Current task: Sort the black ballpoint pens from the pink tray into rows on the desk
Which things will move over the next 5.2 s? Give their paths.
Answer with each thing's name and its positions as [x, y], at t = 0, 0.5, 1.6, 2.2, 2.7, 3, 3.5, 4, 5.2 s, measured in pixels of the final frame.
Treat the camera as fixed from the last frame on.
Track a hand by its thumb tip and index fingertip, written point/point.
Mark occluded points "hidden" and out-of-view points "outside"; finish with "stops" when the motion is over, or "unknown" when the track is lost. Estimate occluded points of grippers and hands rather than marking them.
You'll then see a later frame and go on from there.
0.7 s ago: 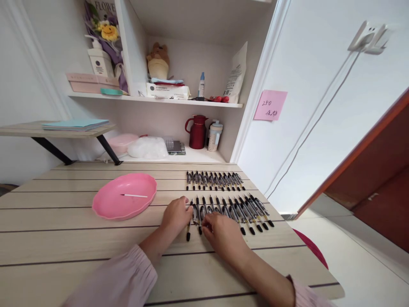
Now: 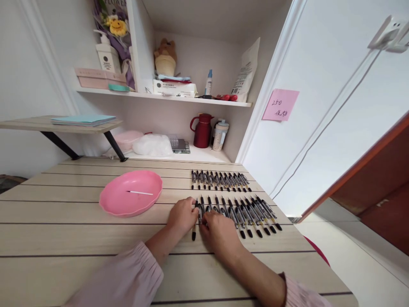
black ballpoint pen: [195, 219] [194, 220] [196, 216] [197, 215] [197, 211] stops
pink round tray: [131, 192] [131, 192] [131, 192] [131, 192] [131, 192] [131, 192] [131, 192] [132, 191] [154, 176]
left hand: [195, 210]/[196, 205] [195, 210]/[196, 205] [196, 209]/[197, 206] [197, 206]/[197, 201] [189, 206]/[192, 201] [166, 206]/[170, 200] [139, 214]/[143, 207] [131, 212]/[144, 209] [189, 202]/[196, 202]
right hand: [207, 224]/[205, 226] [205, 224]/[205, 227] [214, 242]/[215, 249] [214, 251]/[213, 255] [219, 259]/[218, 263] [220, 261]/[220, 268] [225, 261]/[223, 269] [223, 262]/[220, 264] [281, 220]/[282, 224]

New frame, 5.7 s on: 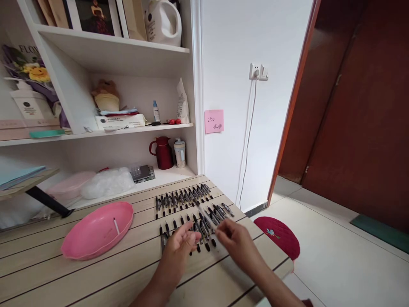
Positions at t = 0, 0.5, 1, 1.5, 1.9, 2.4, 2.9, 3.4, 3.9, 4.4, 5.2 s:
black ballpoint pen: [207, 219] [177, 235] [187, 241] [190, 242] [188, 243] [188, 244] [187, 244] [186, 246] [187, 245] stops
clear and black pen cap: hidden hidden hidden [221, 209] [221, 209] [221, 209] [221, 209] [221, 209] [221, 209] [215, 211] [205, 214]
left hand: [193, 234]/[196, 227] [180, 238]/[185, 244] [188, 251]/[193, 258] stops
right hand: [218, 233]/[219, 239] [235, 212]/[234, 210] [222, 212]/[220, 211] [196, 222]/[197, 221] [194, 230]/[193, 228] [195, 227]/[198, 233] [194, 227]/[194, 231] [192, 230]/[196, 234] [192, 233]/[191, 231] [205, 214]/[204, 214] [206, 214]/[206, 208]

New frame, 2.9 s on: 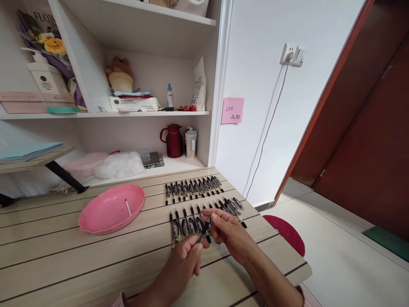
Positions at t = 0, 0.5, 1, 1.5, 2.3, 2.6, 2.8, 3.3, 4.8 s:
black ballpoint pen: [203, 234] [202, 236] [202, 235] [202, 232] [201, 232] [200, 234] [201, 234] [198, 236] [118, 210]
clear and black pen cap: [238, 203] [238, 203] [238, 203] [232, 204] [222, 206] [217, 208] [212, 214] [207, 224] [121, 201]
left hand: [203, 245]/[208, 250] [204, 245]/[208, 250] [204, 245]/[209, 250] [203, 243]/[206, 249] [201, 244]/[206, 249] [202, 244]/[206, 251] [203, 244]/[207, 251] [202, 244]/[206, 254] [171, 223]/[172, 211]
right hand: [210, 217]/[208, 221] [208, 221]/[210, 224] [208, 224]/[205, 221] [220, 206]/[217, 205] [223, 206]/[222, 200] [217, 207]/[215, 202] [211, 215]/[209, 211] [204, 226]/[204, 223] [246, 224]/[247, 228]

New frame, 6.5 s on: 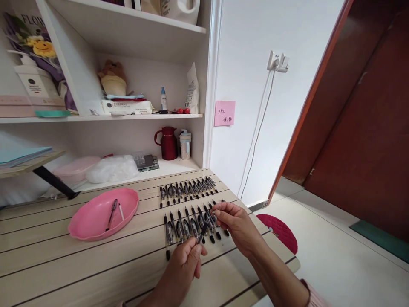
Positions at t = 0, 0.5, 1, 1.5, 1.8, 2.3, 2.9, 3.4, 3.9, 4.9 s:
clear and black pen cap: [225, 205] [225, 205] [225, 205] [225, 205] [225, 205] [225, 205] [229, 204] [231, 203] [233, 202] [207, 220]
right hand: [216, 212]/[214, 210] [210, 219]/[207, 217] [209, 220]/[209, 223] [209, 222]/[211, 225] [209, 222]/[210, 224] [209, 223]/[208, 223] [222, 201]/[222, 202] [235, 207]/[234, 207] [234, 208]/[234, 206] [205, 220]/[203, 221]

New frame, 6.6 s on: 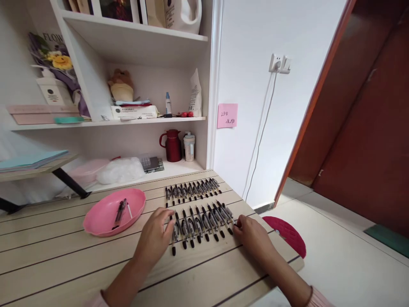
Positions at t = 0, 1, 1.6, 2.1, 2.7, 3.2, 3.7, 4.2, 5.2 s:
black ballpoint pen: [228, 215] [191, 233] [206, 235] [207, 233] [208, 230] [207, 230] [207, 232] [207, 228] [205, 229]
left hand: [174, 220]/[177, 214] [193, 230]/[198, 237] [206, 241]/[209, 250] [206, 242]/[209, 250] [206, 242]/[208, 252] [205, 242]/[206, 255] [205, 243]/[205, 258] [204, 241]/[207, 251] [202, 241]/[205, 251]
right hand: [239, 227]/[239, 230] [234, 214]/[234, 210] [225, 211]/[223, 210] [215, 215]/[213, 212] [214, 212]/[213, 219] [212, 216]/[214, 220] [212, 222]/[218, 224] [213, 219]/[210, 216] [211, 216]/[210, 217]

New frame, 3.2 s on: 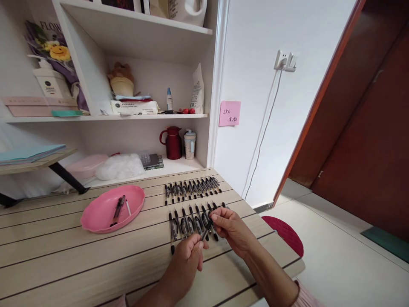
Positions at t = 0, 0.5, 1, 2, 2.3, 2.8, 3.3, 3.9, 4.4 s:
black ballpoint pen: [207, 229] [207, 231] [207, 228] [205, 228] [201, 226] [202, 226] [202, 225] [200, 224] [178, 206]
clear and black pen cap: hidden hidden hidden hidden [227, 208] [224, 198] [214, 200] [206, 212] [181, 198]
left hand: [205, 242]/[205, 255] [205, 243]/[204, 258] [204, 241]/[206, 251] [201, 240]/[204, 251] [199, 237]/[203, 243] [200, 237]/[202, 247] [199, 237]/[202, 244] [198, 238]/[202, 245] [170, 219]/[175, 217]
right hand: [213, 216]/[214, 219] [212, 221]/[218, 223] [213, 219]/[211, 215] [211, 215]/[210, 216] [225, 200]/[225, 201] [224, 200]/[223, 198] [215, 198]/[214, 192] [202, 215]/[203, 210] [211, 214]/[211, 205]

